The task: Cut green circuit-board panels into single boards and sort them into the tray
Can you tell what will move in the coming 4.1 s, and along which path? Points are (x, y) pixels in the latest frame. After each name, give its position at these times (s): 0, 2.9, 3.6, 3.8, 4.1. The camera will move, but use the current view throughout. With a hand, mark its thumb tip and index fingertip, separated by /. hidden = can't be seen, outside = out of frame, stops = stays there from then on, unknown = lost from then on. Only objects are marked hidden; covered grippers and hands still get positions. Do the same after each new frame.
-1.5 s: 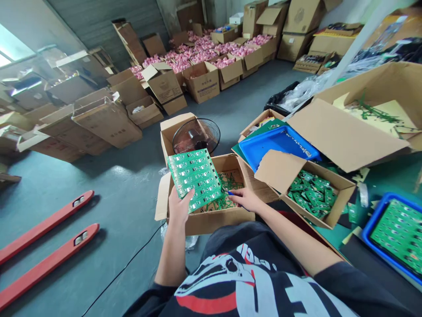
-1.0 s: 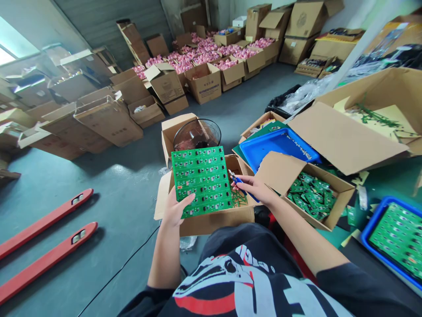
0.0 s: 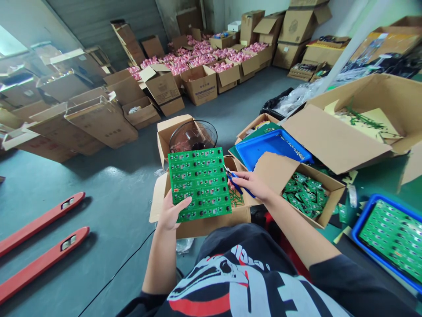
green circuit-board panel: (200, 183) hidden (185, 180) (174, 178) hidden
blue-handled cutters: (234, 179) (232, 176) (231, 172) (226, 169) (233, 169)
right hand: (232, 180)/(227, 181) (227, 179)/(222, 173) (225, 168)/(223, 172) (222, 172)/(223, 172) (227, 166)/(226, 164)

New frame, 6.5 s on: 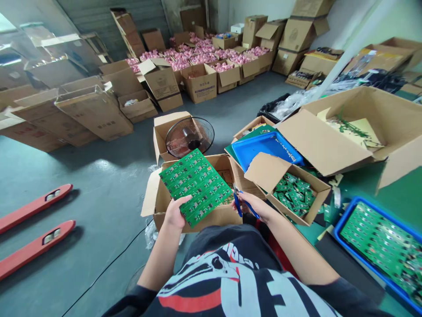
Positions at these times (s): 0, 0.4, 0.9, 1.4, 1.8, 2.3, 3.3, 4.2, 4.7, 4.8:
blue-handled cutters: (241, 201) (238, 199) (237, 197) (232, 192) (231, 193) (234, 199) (233, 189) (229, 185) stops
right hand: (237, 194)/(230, 196) (234, 200)/(231, 203) (233, 202)/(234, 207) (226, 196)/(227, 200) (225, 196)/(225, 199) (229, 201)/(235, 211) (228, 192)/(221, 194) (225, 188)/(228, 196) (223, 189)/(222, 192) (225, 188)/(222, 194)

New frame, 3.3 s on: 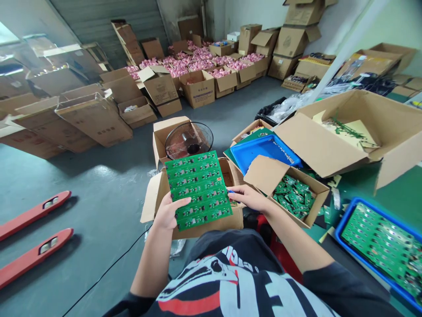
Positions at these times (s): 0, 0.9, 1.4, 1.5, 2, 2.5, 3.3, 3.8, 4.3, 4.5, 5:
blue-handled cutters: (233, 193) (229, 189) (227, 189) (229, 189) (231, 189) (226, 186) (233, 187) (235, 187) (230, 181) (229, 181) (235, 181)
left hand: (192, 200)/(190, 183) (195, 198)/(189, 186) (195, 199)/(190, 187) (193, 201)/(190, 189) (192, 202)/(189, 188) (195, 199)/(189, 188) (191, 206)/(190, 190) (193, 205)/(192, 189) (197, 199)/(193, 185) (198, 198)/(194, 187) (198, 205)/(197, 189)
right hand: (227, 195)/(221, 197) (225, 192)/(228, 200) (223, 193)/(222, 195) (225, 192)/(222, 198) (227, 191)/(231, 200) (221, 189)/(222, 193) (230, 185)/(232, 197) (232, 187)/(235, 198) (226, 183)/(226, 189) (224, 184)/(225, 190) (232, 178)/(233, 188)

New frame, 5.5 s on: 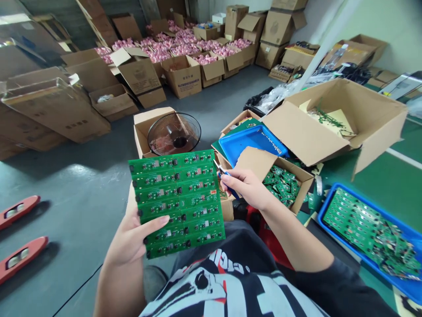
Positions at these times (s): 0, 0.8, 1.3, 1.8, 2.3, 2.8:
green circuit-board panel: (178, 202) (171, 197) (140, 189) (147, 190) (150, 190) (133, 189)
blue-handled cutters: (228, 180) (217, 169) (220, 170) (204, 183) (203, 187) (205, 180)
left hand: (172, 217)/(166, 199) (174, 210)/(164, 186) (151, 204)/(139, 190) (149, 206)/(143, 189) (152, 206)/(147, 189) (145, 202)/(132, 194)
right hand: (222, 178)/(226, 191) (211, 173)/(211, 183) (214, 161)/(214, 171) (200, 188)/(195, 187) (200, 191)/(199, 199) (200, 183)/(203, 192)

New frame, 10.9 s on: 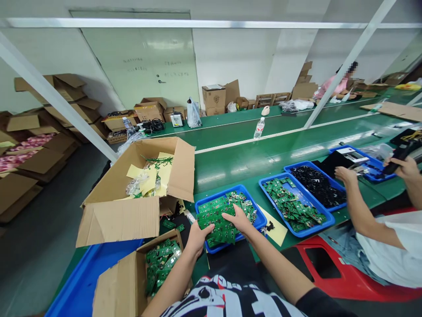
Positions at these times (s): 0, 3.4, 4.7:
green circuit-board panel: (218, 223) (214, 207) (218, 218)
left hand: (214, 225)/(210, 217) (218, 216)/(214, 220) (224, 210)/(224, 214)

